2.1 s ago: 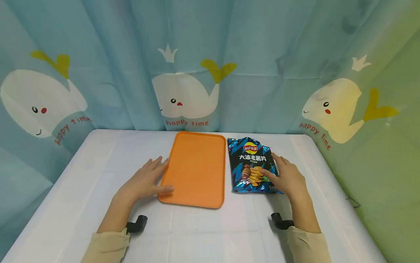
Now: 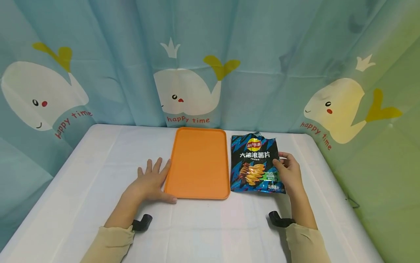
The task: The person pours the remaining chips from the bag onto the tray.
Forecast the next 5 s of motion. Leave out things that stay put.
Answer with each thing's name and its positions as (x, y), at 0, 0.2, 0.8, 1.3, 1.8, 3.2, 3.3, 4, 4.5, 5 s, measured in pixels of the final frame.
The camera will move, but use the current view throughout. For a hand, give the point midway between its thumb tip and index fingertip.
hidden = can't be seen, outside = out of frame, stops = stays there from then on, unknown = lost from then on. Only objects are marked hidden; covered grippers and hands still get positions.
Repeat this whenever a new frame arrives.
blue and black chip bag: (256, 164) (258, 161) (254, 156) (252, 153) (252, 150) (236, 149) stops
right hand: (277, 156) (280, 153) (274, 149) (275, 146) (274, 145) (249, 140) (248, 140) (239, 136) (234, 136) (229, 133)

